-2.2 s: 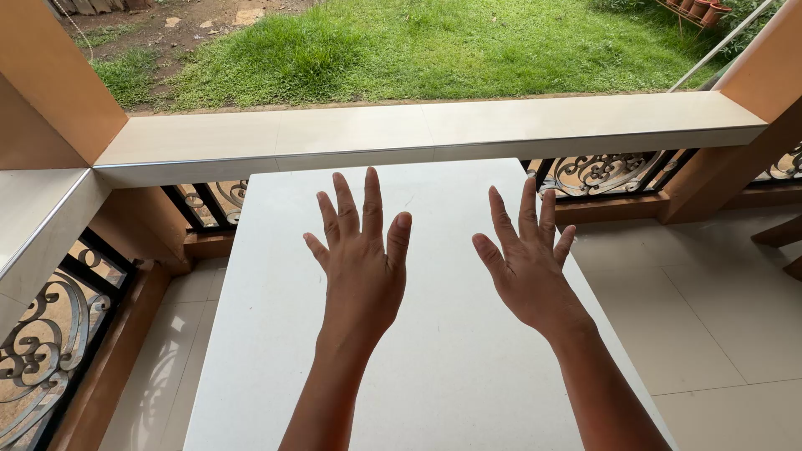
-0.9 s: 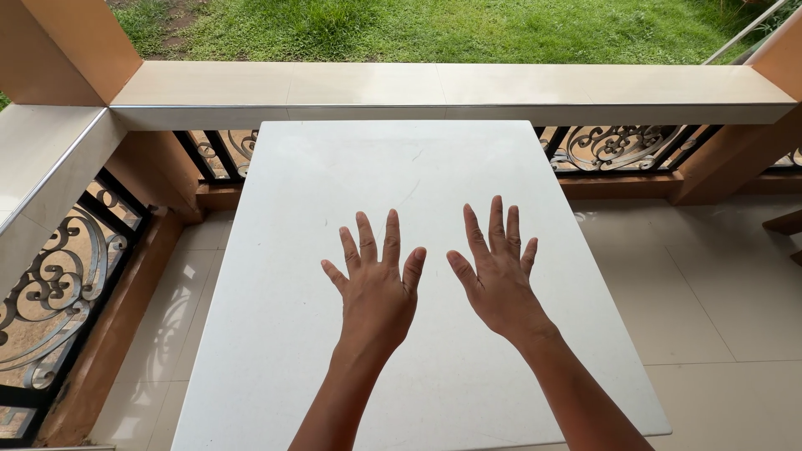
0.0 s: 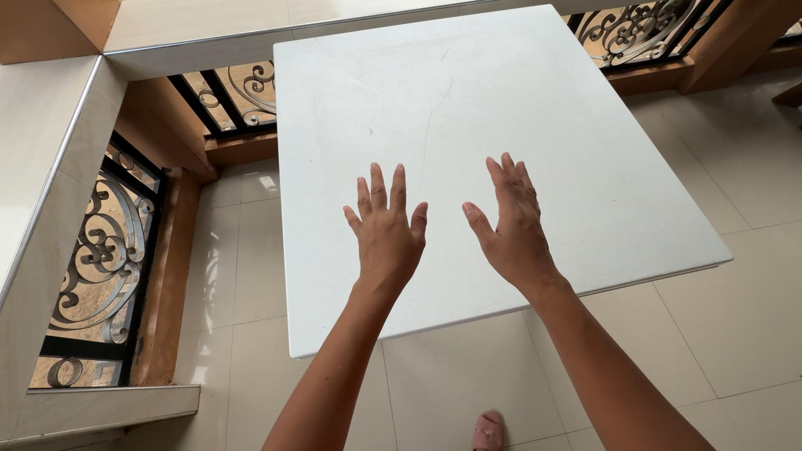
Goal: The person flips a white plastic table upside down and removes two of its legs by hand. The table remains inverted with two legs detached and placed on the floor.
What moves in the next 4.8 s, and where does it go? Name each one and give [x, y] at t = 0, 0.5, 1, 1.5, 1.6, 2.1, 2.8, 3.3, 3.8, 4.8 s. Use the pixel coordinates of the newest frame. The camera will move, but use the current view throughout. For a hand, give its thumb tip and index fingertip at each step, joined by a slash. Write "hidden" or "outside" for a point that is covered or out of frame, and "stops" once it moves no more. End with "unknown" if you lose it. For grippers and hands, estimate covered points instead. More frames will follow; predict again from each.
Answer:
white plastic table: [454, 148] [454, 148] [440, 185] [485, 184] [488, 181] [527, 173] [539, 166] [543, 166] [525, 170] [571, 158]
left hand: [424, 207]/[400, 169] [338, 273]/[308, 255] [314, 304]/[274, 311] [448, 373]/[416, 368] [479, 386]/[441, 383] [602, 411]/[543, 398] [387, 222]/[382, 234] [403, 257]/[401, 268] [473, 325]/[468, 337] [477, 262]/[461, 247]
right hand: [466, 209]/[491, 161] [503, 300]/[531, 276] [520, 307]/[505, 314] [645, 314]/[636, 317] [663, 318]/[650, 320] [668, 381]/[693, 380] [529, 349]/[600, 379] [561, 379]/[654, 395] [680, 385]/[746, 357] [558, 316]/[595, 301]

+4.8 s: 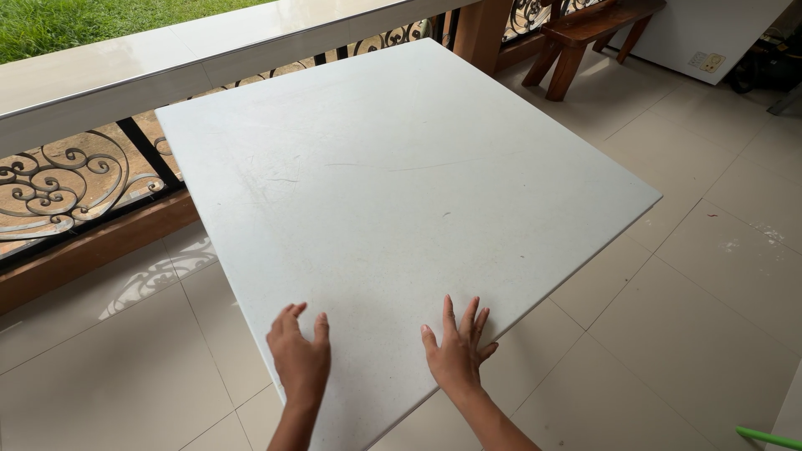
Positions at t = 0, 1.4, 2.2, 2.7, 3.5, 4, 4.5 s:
white plastic table: [376, 175] [397, 188] [426, 186] [444, 164] [474, 126] [501, 122] [528, 116]
white plastic table leg: hidden hidden [273, 282] [255, 234] [302, 172] [328, 147] [366, 121]
left hand: [322, 317]/[301, 308] [361, 342]/[352, 364] [353, 298]/[358, 319] [396, 229]/[400, 248] [438, 119]/[439, 137] [468, 95]/[465, 113] [509, 70]/[504, 85]
right hand: [425, 331]/[449, 300] [522, 339]/[562, 311] [415, 360]/[408, 319] [464, 327]/[466, 262] [518, 198]/[512, 164] [522, 302]/[584, 313] [541, 327]/[586, 339]

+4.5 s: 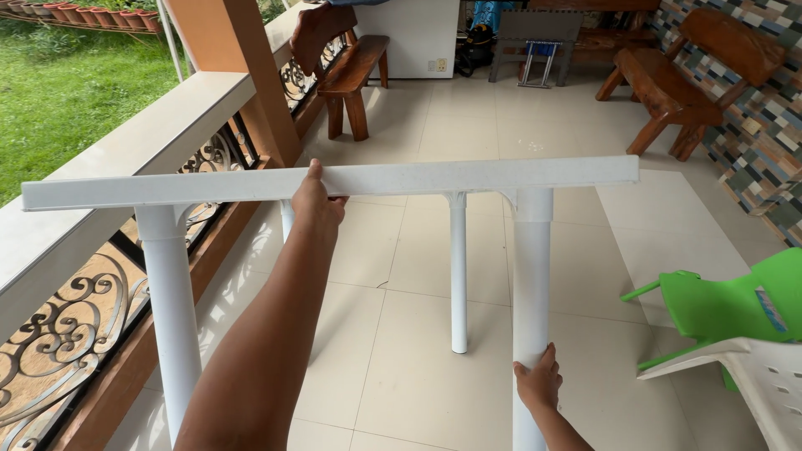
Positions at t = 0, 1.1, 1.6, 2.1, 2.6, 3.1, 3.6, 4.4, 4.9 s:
white plastic table: [363, 185] [371, 184] [369, 198] [368, 211] [368, 228] [364, 225] [357, 219] stops
white plastic table leg: [175, 326] [194, 260] [204, 255] [222, 252] [231, 255] [238, 259] [233, 286] stops
left hand: [314, 161]/[319, 173] [324, 138]/[326, 149] [329, 146]/[330, 155] [334, 156]/[335, 162] [342, 165]/[343, 168] [351, 173]/[359, 180] [347, 204]/[347, 207] [296, 281]/[288, 277] [246, 401]/[216, 387]
right hand: [515, 364]/[554, 343] [512, 352]/[542, 339] [514, 340]/[545, 328] [513, 319]/[544, 309] [491, 274]/[520, 251] [392, 182]/[391, 152] [397, 196]/[398, 163] [360, 277]/[362, 236] [332, 359]/[346, 312]

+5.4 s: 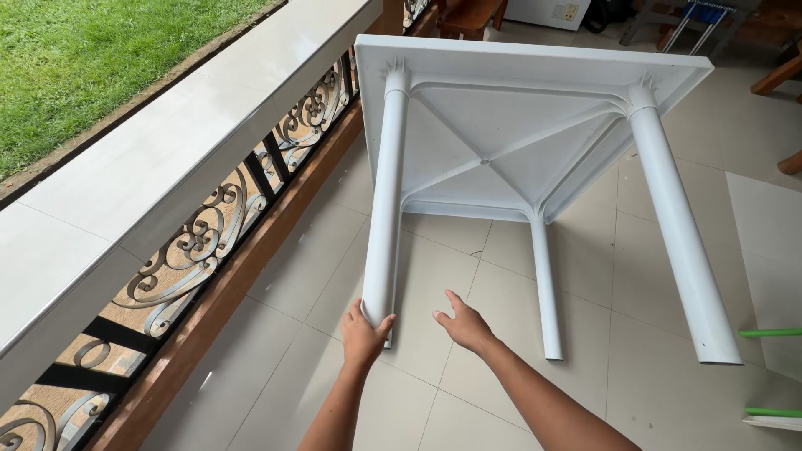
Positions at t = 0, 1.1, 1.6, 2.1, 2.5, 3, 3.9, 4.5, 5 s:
white plastic table: [484, 162] [481, 146] [490, 154] [495, 156] [491, 155] [482, 151] [488, 157] [463, 170] [448, 167]
white plastic table leg: [386, 194] [393, 133] [401, 105] [426, 84] [438, 77] [448, 76] [466, 84] [444, 109] [433, 107]
left hand: [392, 317]/[356, 300] [400, 190]/[378, 186] [407, 140]/[387, 119] [451, 91]/[449, 85] [493, 71]/[490, 70] [530, 55]/[514, 55] [559, 93]/[586, 45] [566, 102]/[584, 51] [553, 81]/[559, 34]
right hand: [436, 314]/[450, 291] [489, 239]/[486, 244] [457, 266]/[455, 268] [440, 295]/[446, 297] [421, 354]/[441, 346] [478, 350]/[482, 328] [566, 352]/[558, 327] [599, 339]/[588, 318] [615, 286]/[600, 271]

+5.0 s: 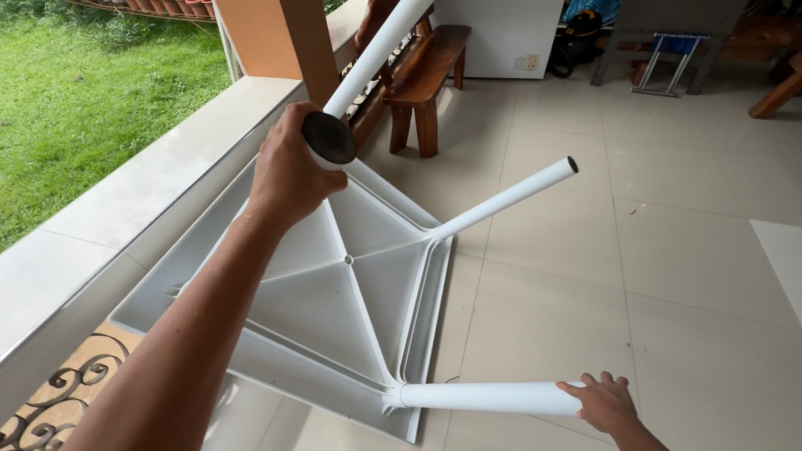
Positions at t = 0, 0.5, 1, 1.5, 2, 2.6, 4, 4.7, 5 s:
white plastic table: [348, 259] [339, 257] [331, 255] [321, 271] [321, 293] [325, 326] [374, 393] [361, 393] [361, 393]
white plastic table leg: [244, 219] [248, 228] [286, 221] [305, 226] [341, 225] [379, 262] outside outside outside
left hand: [342, 179]/[320, 111] [357, 161]/[328, 96] [409, 152]/[387, 88] [423, 141]/[402, 81] [438, 132]/[420, 74] [451, 134]/[434, 83] outside outside outside
right hand: [585, 414]/[561, 386] [599, 370]/[571, 351] [590, 335]/[563, 319] [579, 295]/[553, 287] [562, 260]/[539, 257] [559, 236]/[537, 238] [494, 211]/[478, 222] [489, 263]/[468, 260] [460, 413]/[430, 398]

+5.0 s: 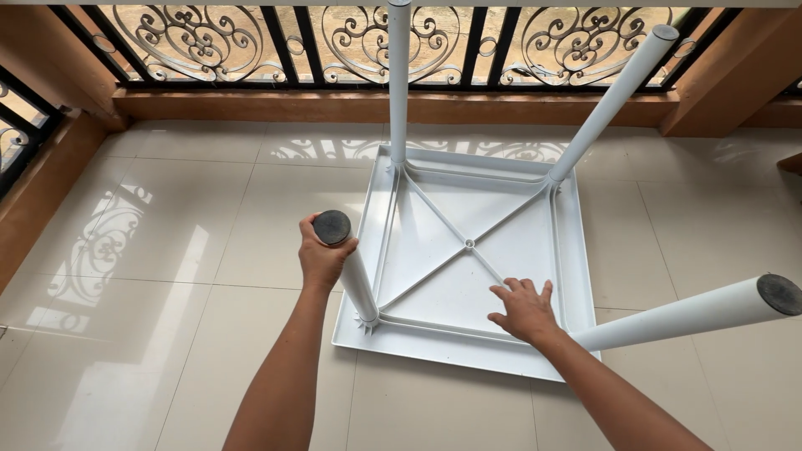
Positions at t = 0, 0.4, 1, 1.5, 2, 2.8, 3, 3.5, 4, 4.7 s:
white plastic table leg: [356, 282] [356, 282] [348, 258] [351, 247] [356, 237] [357, 240] [355, 241] [355, 233] [347, 193] [351, 218]
left hand: [355, 241]/[319, 217] [349, 240]/[315, 217] [356, 223]/[316, 195] [355, 201]/[312, 171] [352, 186]/[350, 183] [357, 217]/[346, 197] [357, 214]/[335, 196] [357, 238]/[332, 198] [351, 223]/[310, 204] [351, 238]/[335, 207]
right hand: [491, 319]/[492, 289] [393, 312]/[398, 282] [323, 249]/[342, 217] [320, 237]/[351, 207] [328, 255]/[348, 224] [325, 255]/[347, 228] [327, 262]/[339, 229] [327, 254]/[357, 232] [330, 258]/[337, 235] [320, 254]/[352, 232]

